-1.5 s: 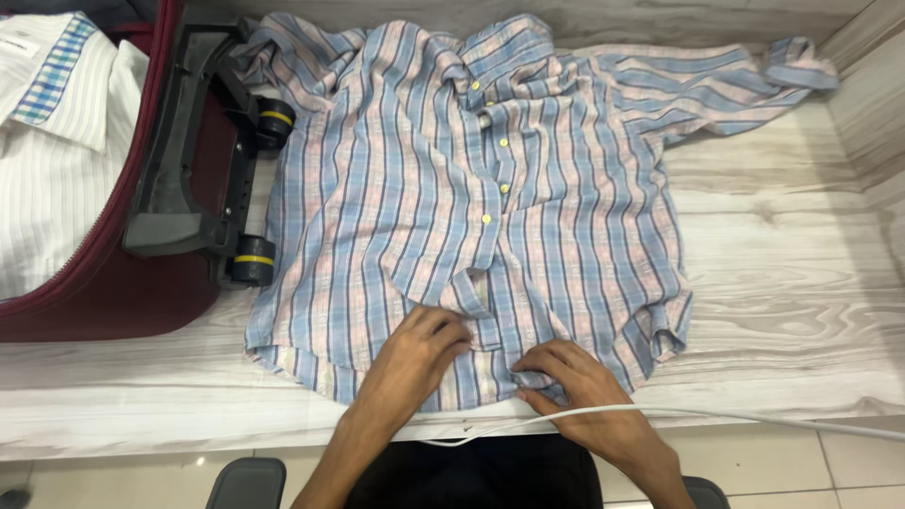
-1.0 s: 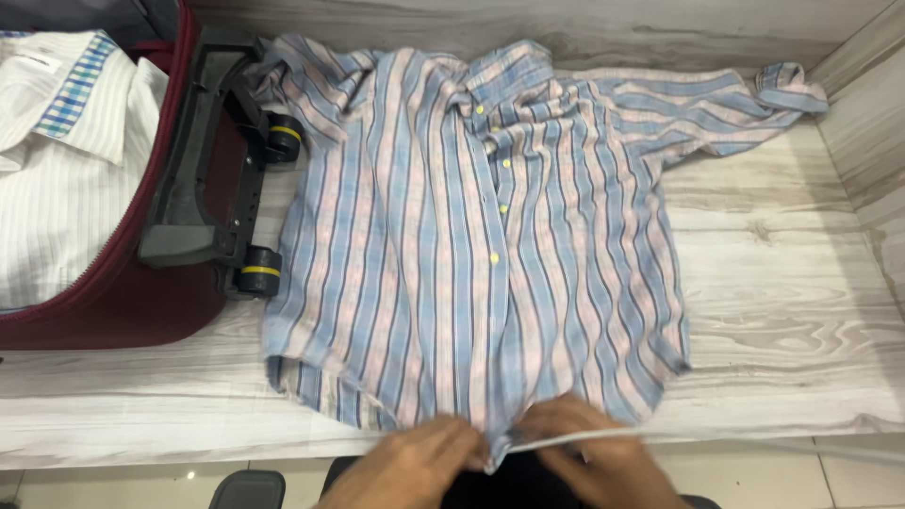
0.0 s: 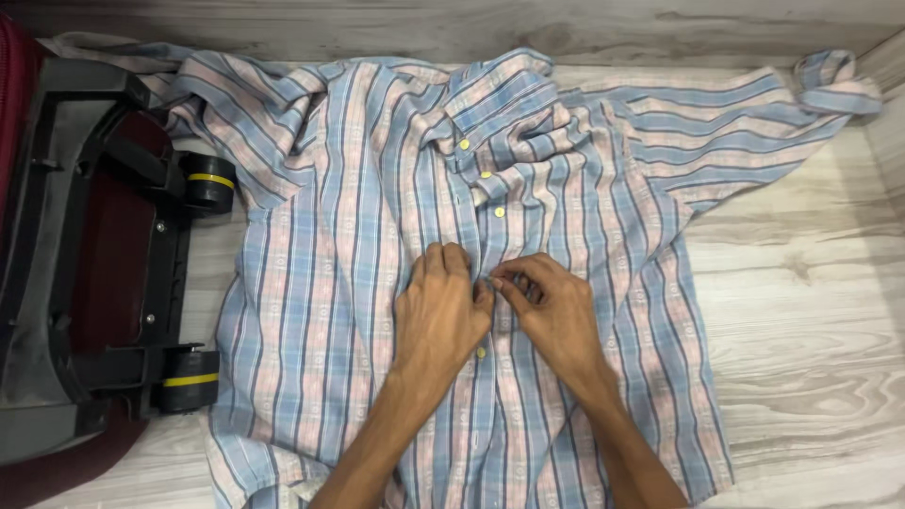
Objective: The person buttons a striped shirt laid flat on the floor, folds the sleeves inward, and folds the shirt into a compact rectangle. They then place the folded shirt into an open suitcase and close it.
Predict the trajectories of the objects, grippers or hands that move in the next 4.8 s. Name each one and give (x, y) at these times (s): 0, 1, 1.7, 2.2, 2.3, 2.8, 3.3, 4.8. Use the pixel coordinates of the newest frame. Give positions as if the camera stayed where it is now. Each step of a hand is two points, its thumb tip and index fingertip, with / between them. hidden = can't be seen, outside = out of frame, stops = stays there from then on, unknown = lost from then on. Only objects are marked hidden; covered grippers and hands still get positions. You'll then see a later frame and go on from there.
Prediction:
left hand: (481, 283)/(460, 267) (474, 285)/(473, 268) (477, 290)/(474, 273) (468, 282)/(479, 271) (471, 280)/(478, 269) (477, 281)/(478, 270) (475, 286)/(487, 275) (426, 284)/(373, 225)
right hand: (499, 284)/(501, 270) (490, 283)/(491, 273) (493, 285)/(493, 277) (490, 284)/(492, 275) (491, 282)/(493, 272) (495, 284)/(495, 275) (494, 286)/(496, 272) (553, 279)/(580, 230)

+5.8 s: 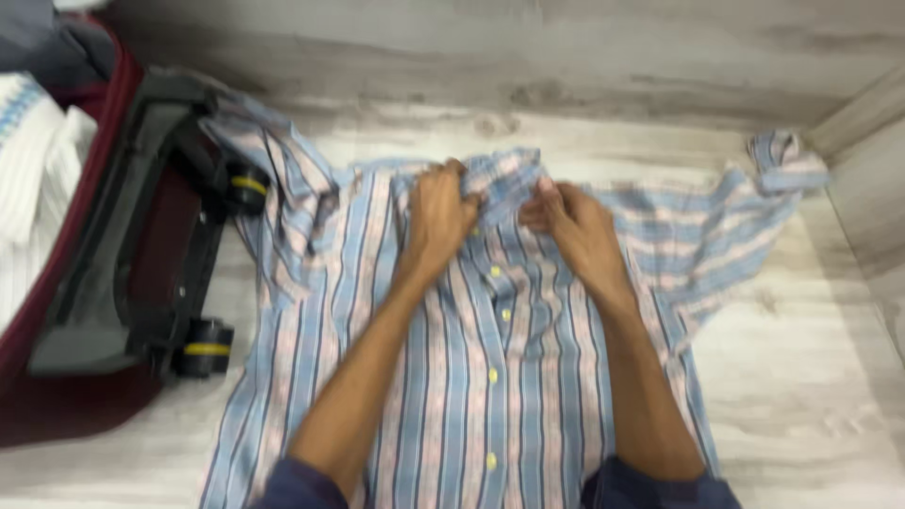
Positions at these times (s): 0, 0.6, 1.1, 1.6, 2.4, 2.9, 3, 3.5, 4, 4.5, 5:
blue and pink striped shirt: (492, 368) (493, 356) (497, 368) (502, 371) (502, 374) (500, 355) (498, 356) (499, 370) (495, 379) stops
left hand: (486, 190)/(463, 170) (524, 176)/(482, 138) (419, 179)/(422, 165) (406, 188)/(394, 178) (427, 201)/(414, 191) (404, 151)/(395, 145) (408, 144)/(401, 135) (465, 231)/(469, 216) (488, 331)/(478, 315) (482, 327)/(472, 304) (487, 324)/(491, 316)
right hand: (548, 177)/(533, 192) (590, 212)/(596, 195) (642, 194)/(642, 192) (662, 206)/(664, 207) (630, 225)/(633, 221) (635, 209)/(653, 210) (619, 194)/(627, 201) (548, 227)/(553, 210) (513, 326)/(522, 317) (511, 331)/(510, 324) (503, 326)/(499, 321)

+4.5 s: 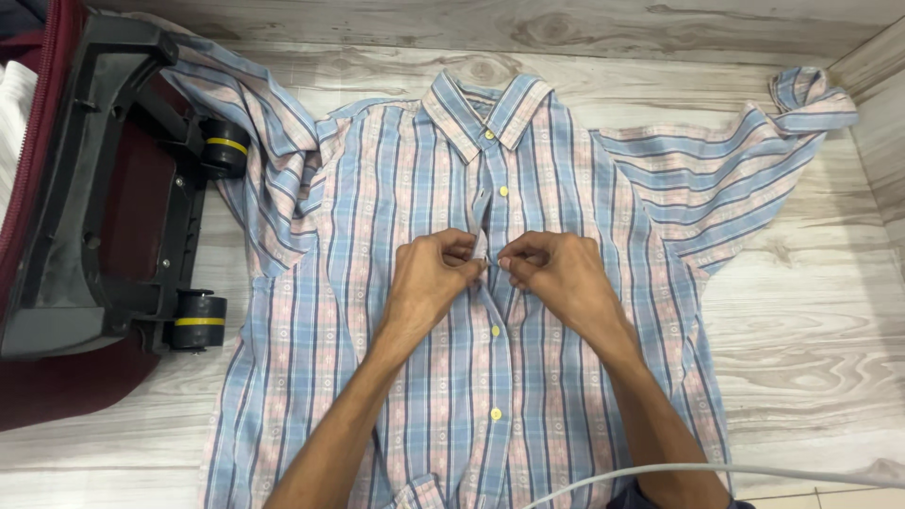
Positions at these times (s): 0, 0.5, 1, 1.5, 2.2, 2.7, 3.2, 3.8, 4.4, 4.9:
left hand: (478, 260)/(468, 237) (483, 256)/(488, 248) (493, 257)/(490, 244) (453, 245)/(458, 209) (494, 216)/(486, 184) (469, 182)/(465, 176) (484, 186)/(487, 185) (488, 192)/(484, 179) (486, 195)/(482, 193) (489, 198)/(486, 192)
right hand: (509, 264)/(509, 257) (501, 258)/(497, 254) (502, 255)/(499, 254) (507, 246)/(537, 234) (499, 197)/(500, 186) stops

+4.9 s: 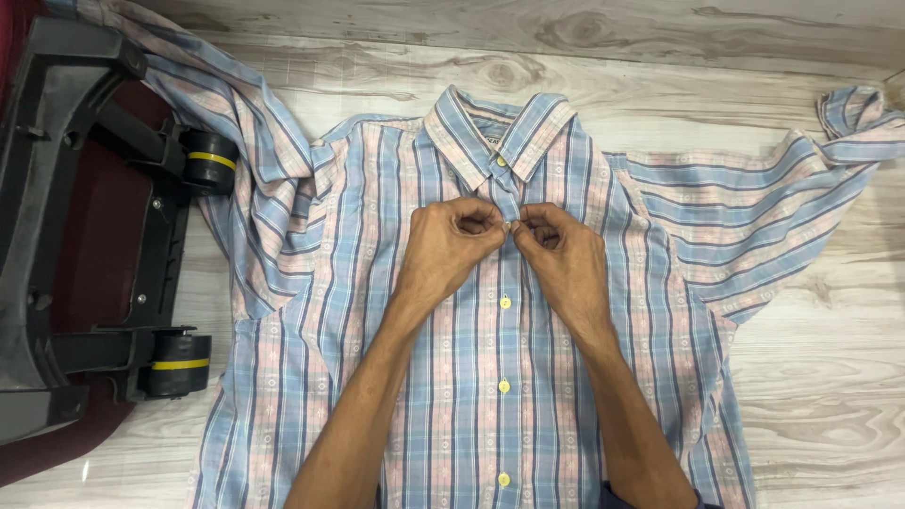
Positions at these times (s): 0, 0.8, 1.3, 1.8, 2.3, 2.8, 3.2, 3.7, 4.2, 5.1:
blue and pink striped shirt: (503, 361) (504, 362) (502, 326) (506, 331) (503, 338) (502, 340) stops
left hand: (502, 228)/(498, 219) (448, 209)/(426, 168) (476, 155)/(480, 142) (506, 148)/(498, 149) (499, 156)/(495, 160) (480, 174)/(482, 155) (496, 165)/(498, 145) (498, 159)/(496, 140) (501, 173)/(498, 159) (510, 183)/(501, 168)
right hand: (514, 228)/(520, 214) (531, 222)/(555, 184) (525, 158)/(545, 109) (520, 163)/(523, 120) (503, 168)/(508, 145) (516, 158)/(532, 129) (511, 170)/(509, 153) (514, 174)/(516, 157) (518, 167)/(517, 159) (520, 174)/(519, 171)

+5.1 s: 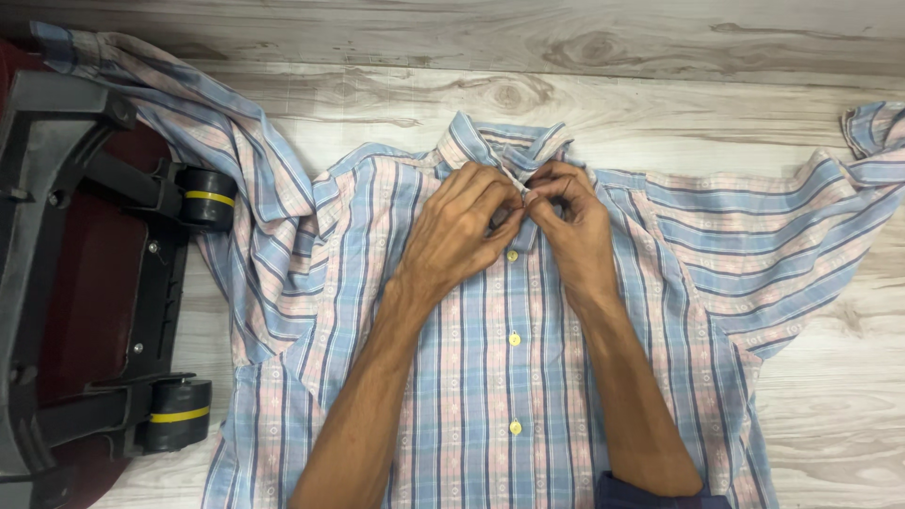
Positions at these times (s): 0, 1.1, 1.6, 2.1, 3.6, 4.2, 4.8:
blue and pink striped shirt: (515, 382) (523, 374) (611, 375) (606, 385) (615, 389) (578, 369) (577, 370)
left hand: (519, 214)/(510, 199) (426, 190)/(438, 120) (385, 161)/(372, 148) (552, 211)/(556, 175) (538, 310)/(536, 266) (470, 275)/(480, 235) (493, 268)/(471, 240)
right hand: (529, 202)/(527, 199) (561, 178)/(615, 122) (750, 219)/(813, 156) (583, 166)/(559, 167) (635, 250)/(608, 209) (563, 295)/(558, 219) (575, 257)/(571, 228)

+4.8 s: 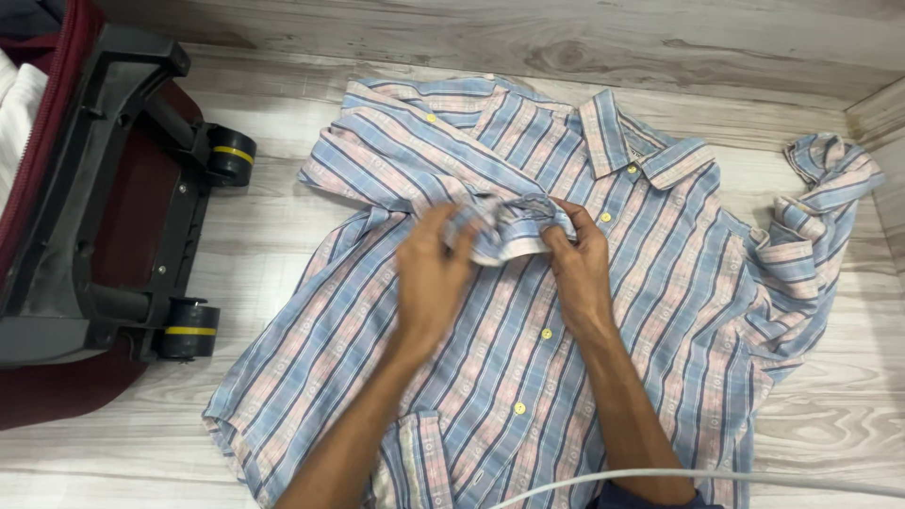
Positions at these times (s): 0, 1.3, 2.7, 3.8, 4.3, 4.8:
blue and pink striped shirt: (543, 320) (544, 318) (544, 328) (553, 324) (552, 305) (564, 306)
left hand: (473, 222)/(457, 201) (479, 255)/(488, 247) (476, 270)/(478, 254) (456, 229)/(455, 213) (509, 179)/(516, 121) (503, 197)/(507, 165)
right hand: (546, 225)/(544, 204) (509, 247)/(508, 237) (498, 272)/(498, 256) (523, 234)/(515, 228) (861, 245)/outside (716, 206)/(729, 178)

